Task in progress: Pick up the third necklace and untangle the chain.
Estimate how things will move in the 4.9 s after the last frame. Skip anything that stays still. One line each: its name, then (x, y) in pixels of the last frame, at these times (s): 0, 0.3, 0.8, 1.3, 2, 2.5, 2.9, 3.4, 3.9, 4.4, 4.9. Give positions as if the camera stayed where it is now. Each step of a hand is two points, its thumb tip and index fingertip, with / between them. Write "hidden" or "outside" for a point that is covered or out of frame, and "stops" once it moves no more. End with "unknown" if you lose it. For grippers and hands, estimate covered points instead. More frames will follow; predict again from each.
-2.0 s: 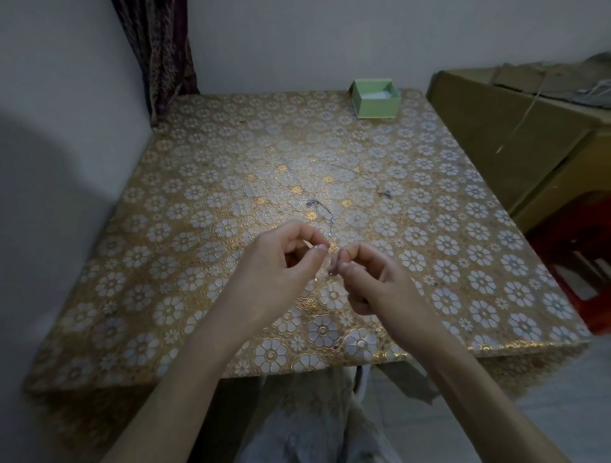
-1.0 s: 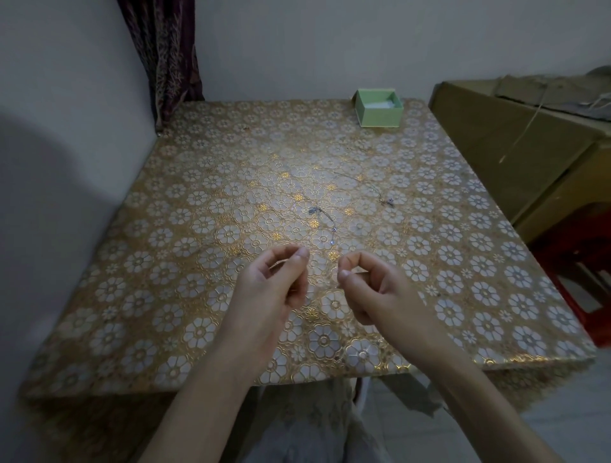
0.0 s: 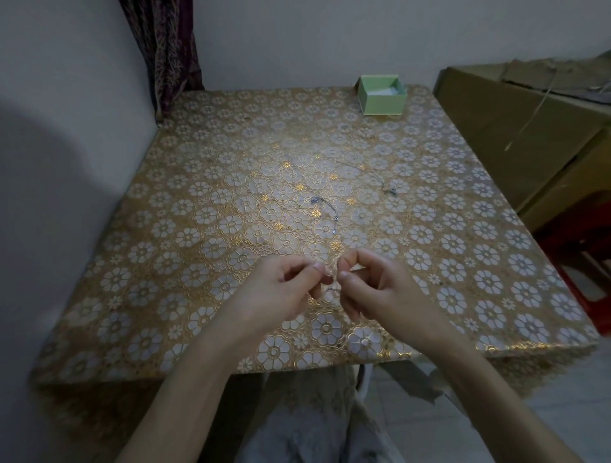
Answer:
thin silver chain necklace: (332, 279) (331, 282) (332, 292) (337, 294) (340, 288) (342, 286) (345, 297) (342, 294) (336, 293) (333, 289) (325, 284)
left hand: (321, 265)/(335, 281) (317, 264)/(329, 288) (314, 277)/(334, 269) (339, 304)/(359, 261) (358, 306)/(357, 254) (334, 294)/(351, 261) (330, 293)/(350, 265) (326, 289)/(352, 266) (323, 281)/(342, 263) (335, 298)/(359, 277) (317, 276)/(338, 267)
right hand: (336, 273)/(340, 284) (336, 280)/(340, 289) (332, 292)/(332, 298) (340, 288)/(339, 297) (344, 282)/(348, 293) (347, 281)/(341, 291) (346, 292)/(347, 295) (348, 291)/(346, 295) (341, 291)/(340, 298) (339, 283)/(333, 287) (325, 296)/(324, 295)

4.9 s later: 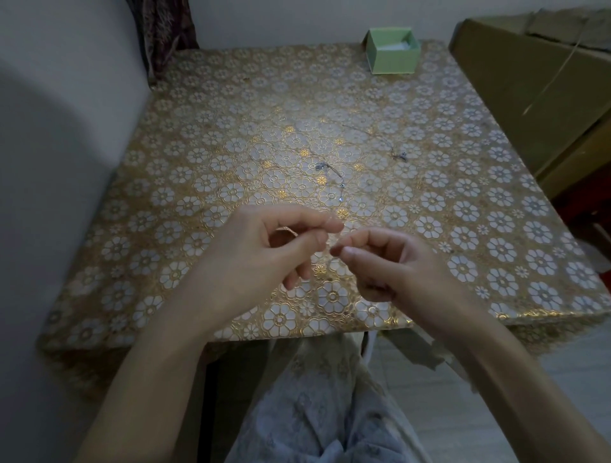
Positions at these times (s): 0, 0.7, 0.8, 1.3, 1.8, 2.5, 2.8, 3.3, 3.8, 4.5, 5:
thin silver chain necklace: (333, 247) (339, 268) (340, 271) (343, 274) (341, 280) (342, 284) (343, 285) (348, 290) (348, 284) (344, 287) (345, 288)
left hand: (325, 238)/(349, 228) (326, 243)/(335, 240) (332, 247)/(340, 246) (341, 272)/(340, 276) (342, 284)/(341, 288) (348, 287)/(348, 286) (342, 294)/(351, 289) (354, 301)/(356, 297) (356, 282)/(359, 270) (342, 290)/(343, 283) (338, 288)/(336, 287)
right hand: (334, 260)/(332, 259) (338, 274)/(338, 280) (340, 277)/(340, 282) (344, 273)/(344, 280) (337, 283)/(343, 291) (356, 280)/(346, 285) (345, 284)/(341, 290) (346, 281)/(344, 291) (351, 279)/(347, 291) (349, 284)/(349, 294) (349, 285)/(348, 297)

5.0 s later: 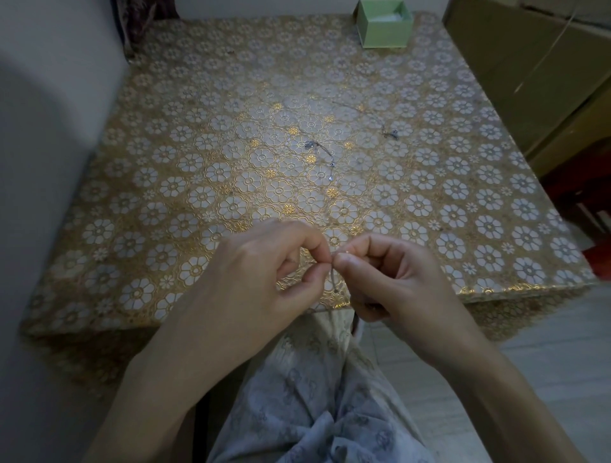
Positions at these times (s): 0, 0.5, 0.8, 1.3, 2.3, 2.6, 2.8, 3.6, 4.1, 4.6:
thin silver chain necklace: (333, 263) (332, 262) (333, 267) (335, 273) (334, 270) (334, 269) (338, 264) (340, 265) (345, 286) (340, 294)
left hand: (326, 263)/(325, 262) (327, 269)/(325, 263) (331, 271)/(328, 265) (327, 276)/(327, 271) (334, 273)/(335, 267) (332, 268)/(327, 265) (329, 263)/(326, 252) (340, 267)/(337, 270) (345, 282)/(342, 285) (333, 295)/(322, 293)
right hand: (337, 259)/(336, 271) (334, 263)/(337, 272) (330, 271)/(336, 278) (337, 278)/(350, 278) (332, 273)/(341, 278) (337, 271)/(346, 274) (348, 261)/(349, 270) (344, 261)/(347, 273) (352, 285)/(358, 291) (335, 288)/(342, 295)

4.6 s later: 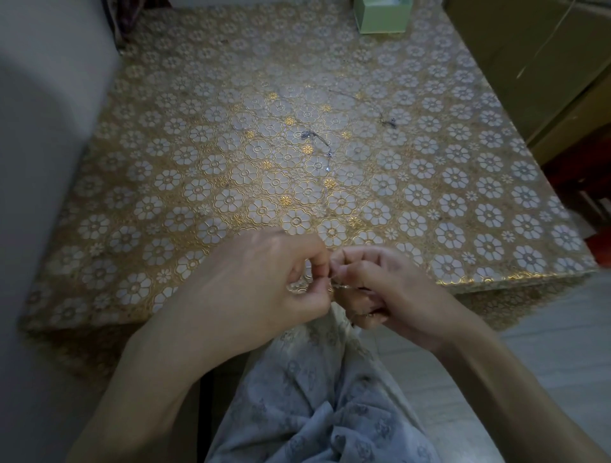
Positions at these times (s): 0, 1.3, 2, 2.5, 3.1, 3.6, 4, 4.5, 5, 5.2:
thin silver chain necklace: (335, 284) (330, 268) (340, 252) (339, 257) (329, 262) (332, 261) (338, 255) (340, 253) (335, 257) (331, 256)
left hand: (328, 285)/(318, 284) (280, 245)/(280, 251) (337, 251)/(342, 249) (336, 255)/(327, 260) (323, 250)/(324, 256) (325, 243)/(321, 249) (330, 242)/(323, 250) (331, 249)/(329, 249) (333, 248)/(325, 256) (323, 244)/(317, 253)
right hand: (330, 279)/(337, 286) (349, 249)/(347, 257) (343, 238)/(343, 249) (346, 238)/(335, 249) (336, 274)/(339, 279) (335, 262)/(337, 270) (339, 256)/(346, 262) (338, 253)/(346, 261) (332, 254)/(344, 263) (327, 252)/(343, 258)

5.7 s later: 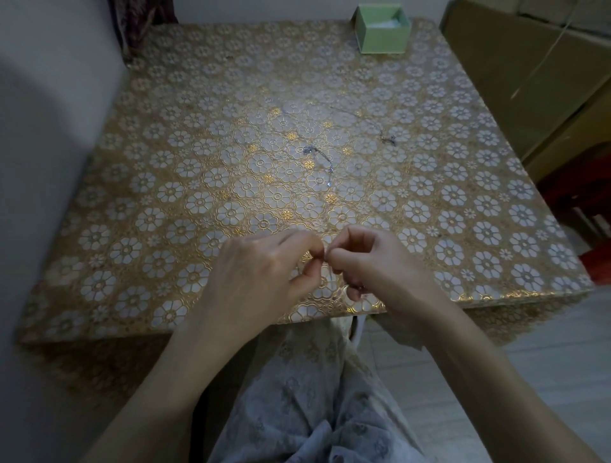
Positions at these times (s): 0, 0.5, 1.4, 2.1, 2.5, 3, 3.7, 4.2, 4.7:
thin silver chain necklace: (325, 260) (321, 253) (330, 258) (320, 260) (327, 263) (325, 258) (324, 242) (313, 251) (311, 249)
left hand: (321, 253)/(317, 256) (320, 248)/(313, 244) (323, 246)/(322, 251) (314, 241)/(317, 245) (319, 251)/(324, 251) (319, 244)/(323, 245) (321, 251)/(322, 256) (309, 242)/(318, 247) (302, 246)/(310, 245)
right hand: (322, 261)/(327, 260) (324, 250)/(329, 254) (323, 251)/(328, 257) (316, 247)/(318, 252) (329, 252)/(327, 255) (324, 240)/(330, 247) (324, 233)/(322, 228) (317, 240)/(308, 240) (319, 244)/(305, 241)

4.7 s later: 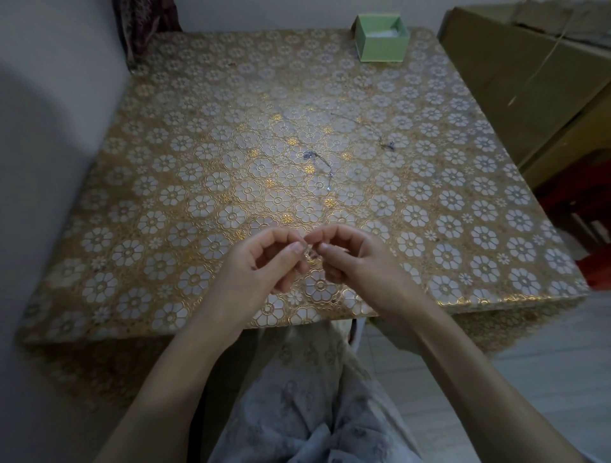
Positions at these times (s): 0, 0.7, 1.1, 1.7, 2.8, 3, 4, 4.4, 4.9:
thin silver chain necklace: (311, 252) (318, 257) (331, 257) (335, 259) (339, 261) (340, 259) (342, 261) stops
left hand: (302, 248)/(310, 247) (272, 246)/(283, 241) (245, 239)/(256, 231) (339, 266)/(343, 240) (335, 260)/(344, 261) (333, 258)/(344, 261) (333, 261)/(335, 256) (344, 256)/(357, 253) (339, 256)/(340, 261)
right hand: (319, 247)/(305, 244) (329, 257)/(322, 262) (345, 259)/(339, 261) (337, 255)/(331, 256) (347, 263)/(340, 273) (346, 261)/(338, 266) (347, 265)/(343, 272) (351, 262)/(346, 269) (340, 263)/(347, 268)

